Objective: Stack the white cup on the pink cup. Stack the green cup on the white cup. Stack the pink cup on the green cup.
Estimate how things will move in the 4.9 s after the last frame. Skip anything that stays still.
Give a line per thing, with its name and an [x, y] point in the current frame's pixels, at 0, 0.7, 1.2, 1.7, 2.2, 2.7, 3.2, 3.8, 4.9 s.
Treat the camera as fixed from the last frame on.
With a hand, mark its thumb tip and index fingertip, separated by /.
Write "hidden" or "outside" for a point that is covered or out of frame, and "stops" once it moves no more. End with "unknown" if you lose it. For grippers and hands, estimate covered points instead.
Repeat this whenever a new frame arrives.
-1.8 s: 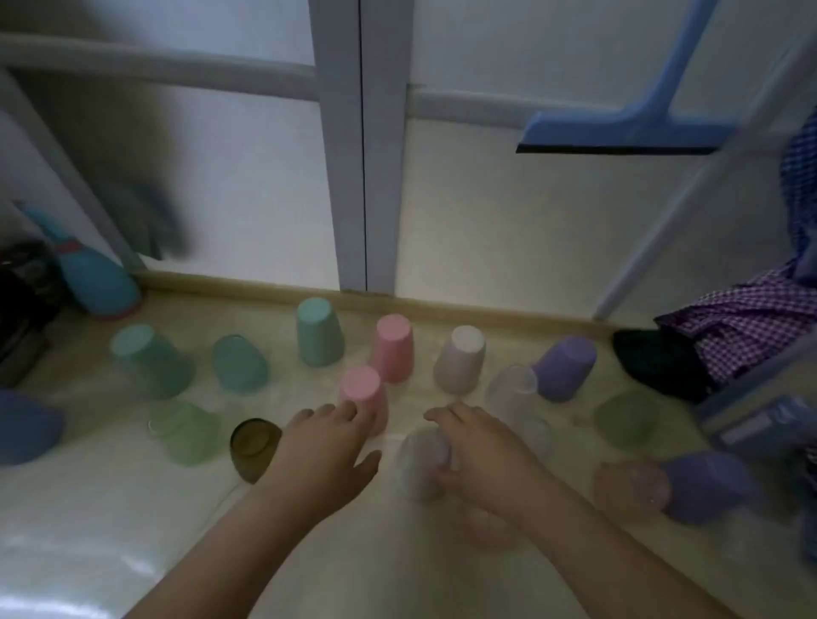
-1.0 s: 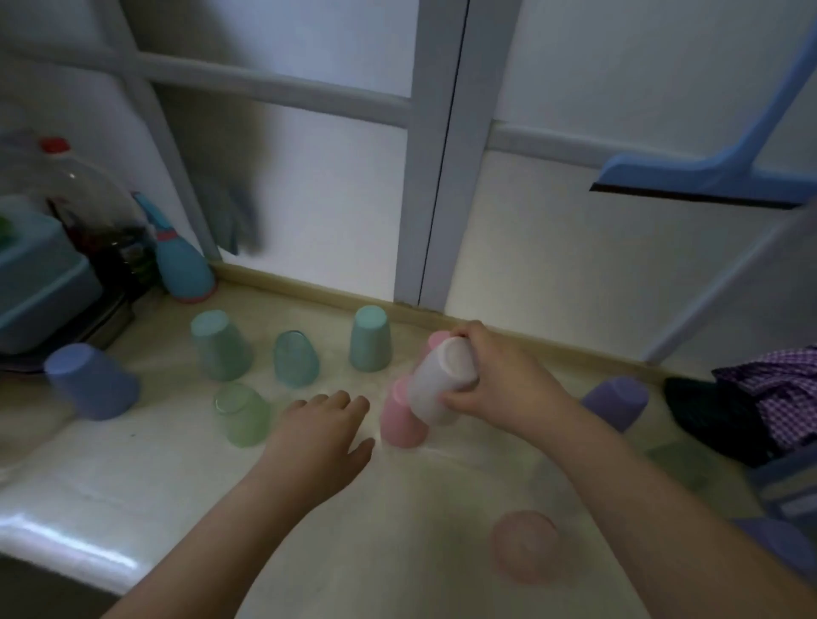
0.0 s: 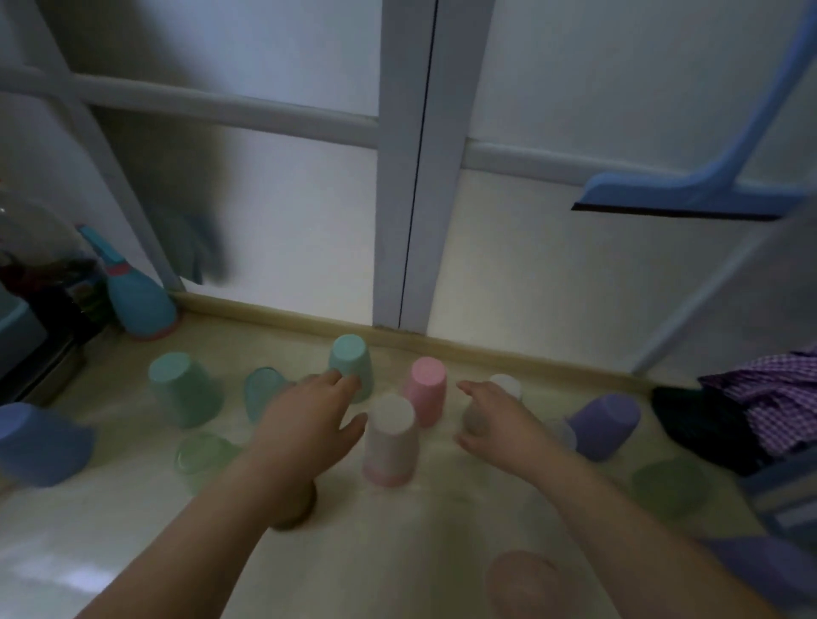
white plastic cup: [495, 396] [484, 404] [486, 369] [462, 351] [388, 410] [396, 446] stops
opaque mint green cup: [351, 362] [355, 367] [358, 369] [354, 348] [314, 380] [345, 366] [399, 396] [395, 417] [395, 417]
opaque pink cup: [426, 389] [426, 389] [426, 389] [426, 389] [426, 389] [426, 389] [426, 389] [428, 388] [407, 340]
left hand: [374, 403]/[364, 374] [413, 345]/[405, 323] [364, 368]/[353, 334] [360, 351]/[351, 301] [330, 385]/[318, 303] [363, 374]/[339, 299] [424, 390]/[404, 342] [329, 370]/[320, 332] [323, 383]/[317, 336]
right hand: [453, 435]/[456, 379] [482, 412]/[481, 371] [484, 388]/[486, 344] [461, 367]/[468, 309] [382, 426]/[384, 354] [400, 448]/[405, 370] [460, 435]/[462, 394] [426, 397]/[419, 356] [415, 369]/[388, 283]

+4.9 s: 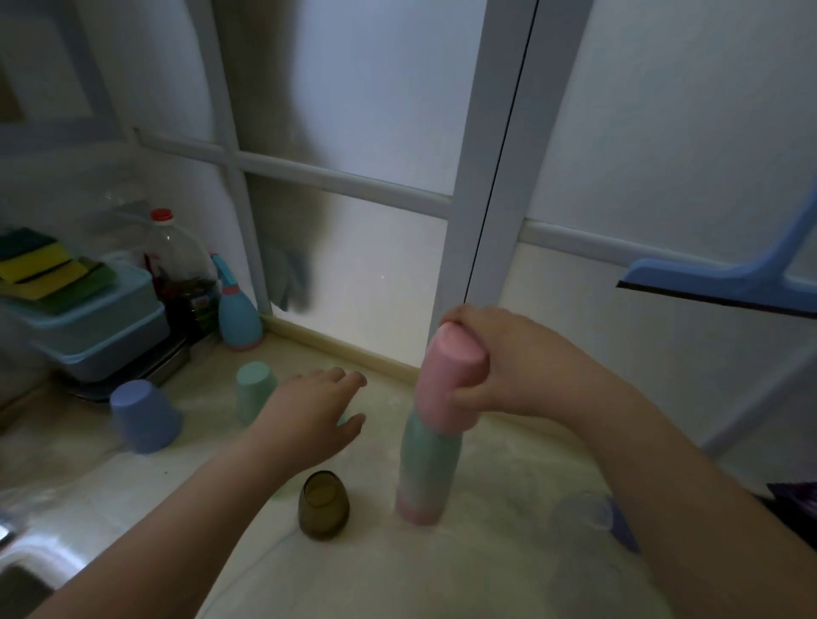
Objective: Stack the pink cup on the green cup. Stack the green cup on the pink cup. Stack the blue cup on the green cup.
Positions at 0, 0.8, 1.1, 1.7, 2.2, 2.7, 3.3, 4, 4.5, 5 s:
opaque pink cup: [449, 378] [438, 423] [435, 438] stops
opaque mint green cup: [255, 389] [255, 389] [255, 389] [255, 389] [231, 395] [212, 392] [304, 348] [438, 394] [436, 419] [436, 419]
blue plastic cup: [146, 415] [146, 415] [146, 415] [146, 415] [146, 415] [147, 420] [239, 355] [362, 327] [442, 296] [457, 377]
left hand: [375, 402]/[376, 363] [284, 428]/[281, 388] [248, 469]/[244, 410] [175, 413]/[183, 371] [141, 403]/[152, 359] [130, 421]/[140, 381] [221, 359]/[227, 309] [371, 332]/[375, 229] [450, 298]/[458, 212] [497, 363]/[498, 299]
right hand: [452, 398]/[440, 326] [311, 401]/[312, 335] [274, 419]/[281, 372] [232, 401]/[237, 350] [222, 399]/[223, 363] [193, 399]/[198, 353] [276, 356]/[274, 289] [420, 406]/[428, 342] [459, 398]/[482, 318] [532, 422]/[551, 383]

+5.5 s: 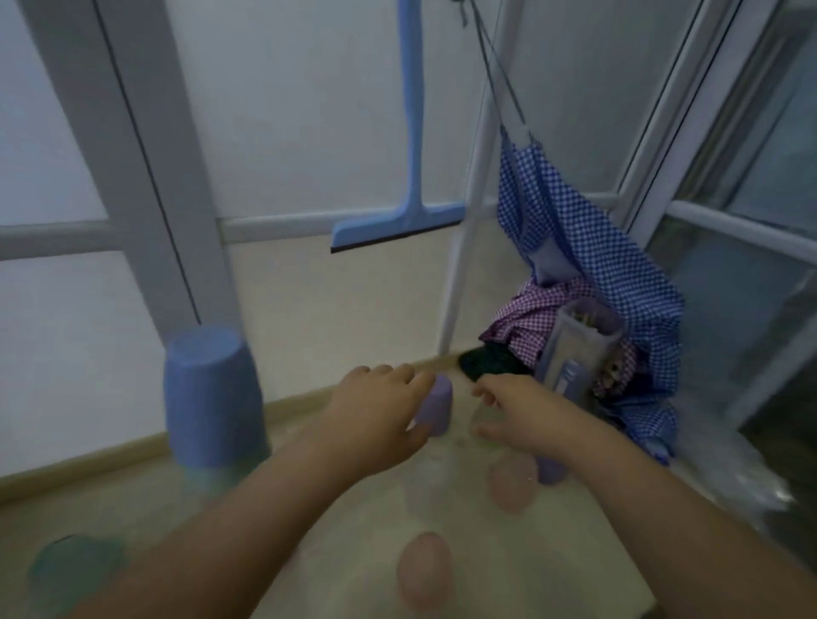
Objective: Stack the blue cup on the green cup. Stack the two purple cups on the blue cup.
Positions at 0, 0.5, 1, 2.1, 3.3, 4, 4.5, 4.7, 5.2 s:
purple plastic cup: [435, 403] [435, 403] [442, 392] [656, 461] [337, 316] [250, 198] [206, 301] [203, 304] [197, 310]
purple plastic cup: [550, 470] [550, 470] [550, 470] [552, 455] [198, 285] [216, 392] stops
left hand: [429, 418]/[423, 386] [420, 410]/[405, 386] [420, 419]/[405, 398] [566, 457]/[555, 416] [244, 252]/[195, 166] [167, 275]/[99, 210] [60, 349]/[21, 312] [117, 351]/[87, 324] [385, 471]/[362, 439]
right hand: [470, 423]/[467, 387] [463, 412]/[445, 368] [443, 397]/[435, 358] [657, 466]/[649, 418] [331, 327]/[307, 232] [230, 184]/[236, 62] [171, 289]/[162, 207] [203, 287]/[204, 194] [410, 432]/[407, 388]

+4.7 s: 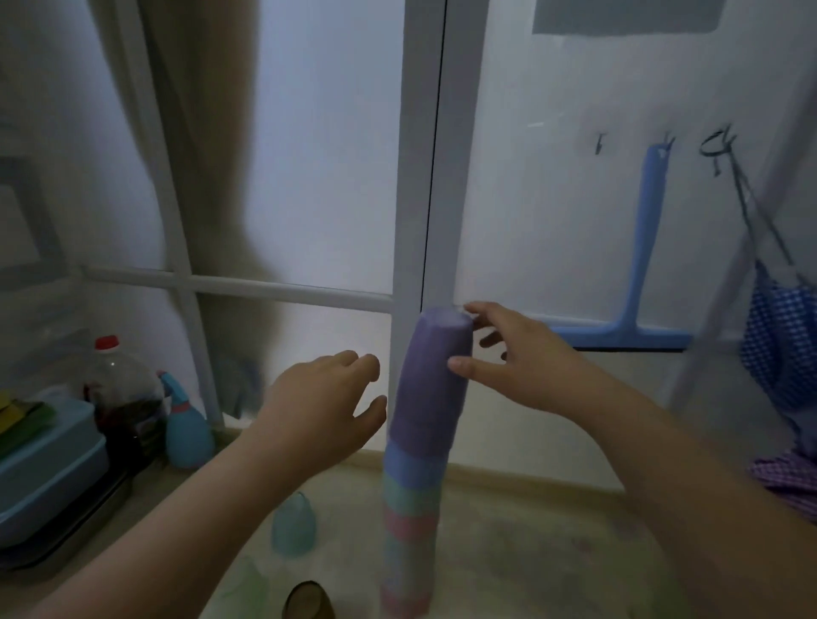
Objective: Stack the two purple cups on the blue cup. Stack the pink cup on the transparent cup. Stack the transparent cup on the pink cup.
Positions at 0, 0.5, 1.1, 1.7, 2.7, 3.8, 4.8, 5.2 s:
translucent pink cup: outside outside outside [586, 597] outside stops
translucent green cup: [692, 610] [692, 610] [692, 610] [692, 610] hidden [703, 618] [669, 571] [676, 562]
clear plastic cup: [561, 567] [561, 567] [561, 567] [561, 567] [561, 567] [561, 567] [570, 559] [567, 532]
left hand: [393, 383]/[382, 362] [536, 565]/[520, 528] outside outside/[583, 553] [594, 615]/[580, 566] [613, 557]/[597, 524] [572, 586]/[570, 537] [568, 560]/[558, 509]
right hand: [445, 358]/[460, 299] [570, 548]/[577, 503] outside outside/[637, 589] outside/[666, 568] outside/[690, 559] [661, 584]/[655, 528] [667, 578]/[662, 517]

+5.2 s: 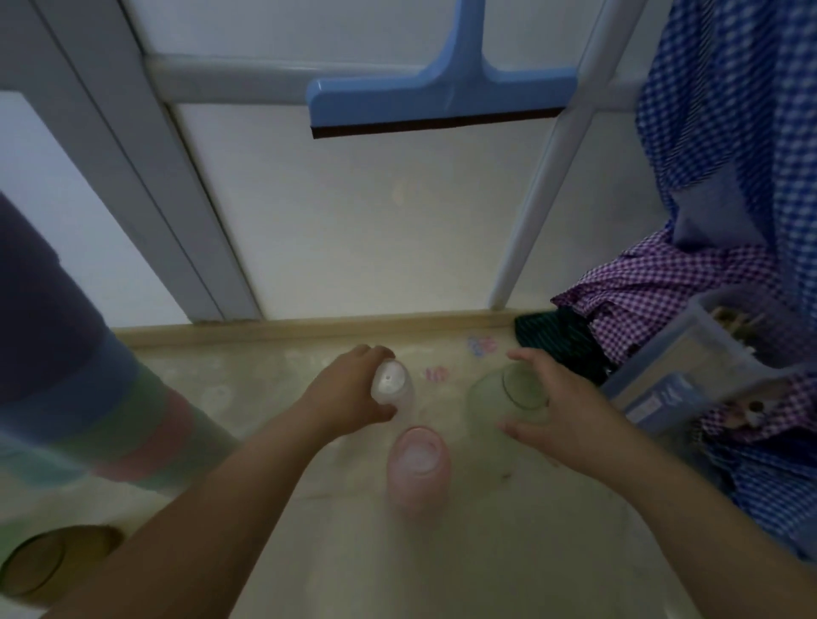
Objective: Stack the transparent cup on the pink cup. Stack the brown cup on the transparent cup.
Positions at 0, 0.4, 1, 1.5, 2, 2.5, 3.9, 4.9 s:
translucent green cup: [507, 402] [436, 432] [438, 513] [438, 513] hidden hidden hidden hidden
clear plastic cup: [392, 387] [350, 396] [391, 474] [462, 511] outside stops
translucent brown cup: [57, 564] [57, 564] [57, 564] [57, 564] [57, 564] [51, 573] [294, 542] [428, 459]
translucent green cup: outside outside outside outside outside outside outside [411, 442]
left hand: [397, 412]/[393, 355] [364, 405]/[346, 340] [405, 429]/[375, 340] [457, 460]/[423, 372] [137, 572]/[132, 517] outside outside/[125, 557] [455, 388]/[417, 259]
right hand: [494, 421]/[500, 350] [428, 461]/[416, 369] [434, 490]/[429, 389] [494, 472]/[490, 435] [183, 584]/[185, 545] outside/[16, 521] outside/[267, 476] [461, 473]/[483, 361]

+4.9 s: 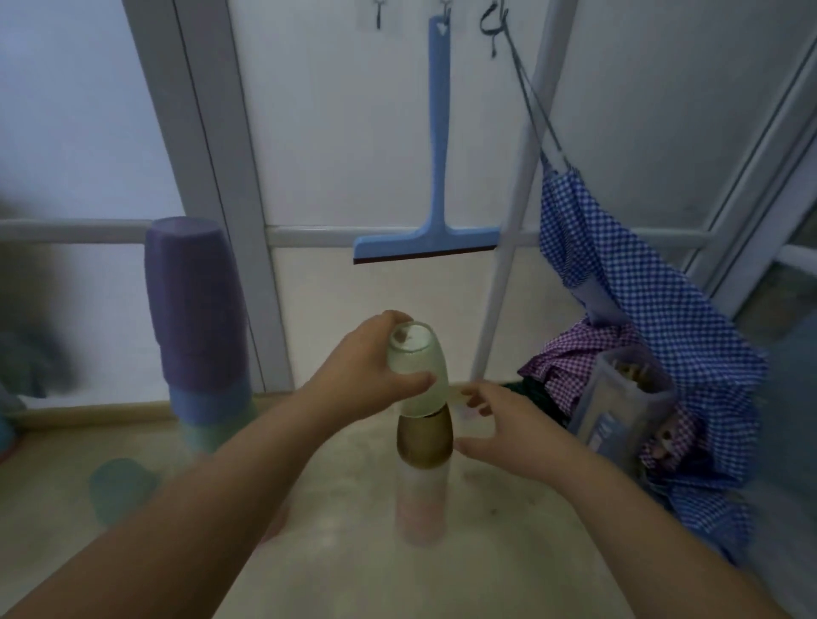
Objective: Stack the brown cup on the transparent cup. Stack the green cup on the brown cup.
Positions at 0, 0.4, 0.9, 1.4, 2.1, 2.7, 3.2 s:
translucent green cup: [417, 369] [440, 405] [412, 427] stops
translucent teal cup: [123, 490] [123, 490] [123, 490] [123, 490] [83, 510] [311, 464] [439, 372]
left hand: [436, 373]/[416, 316] [454, 409]/[439, 348] [278, 485]/[270, 450] outside outside [238, 504]/[236, 469] [305, 431]/[305, 407]
right hand: [445, 439]/[455, 380] [480, 461]/[482, 414] [299, 530]/[295, 490] [73, 547]/[88, 489] [56, 529]/[77, 472] [300, 494]/[296, 418] [429, 383]/[433, 326]

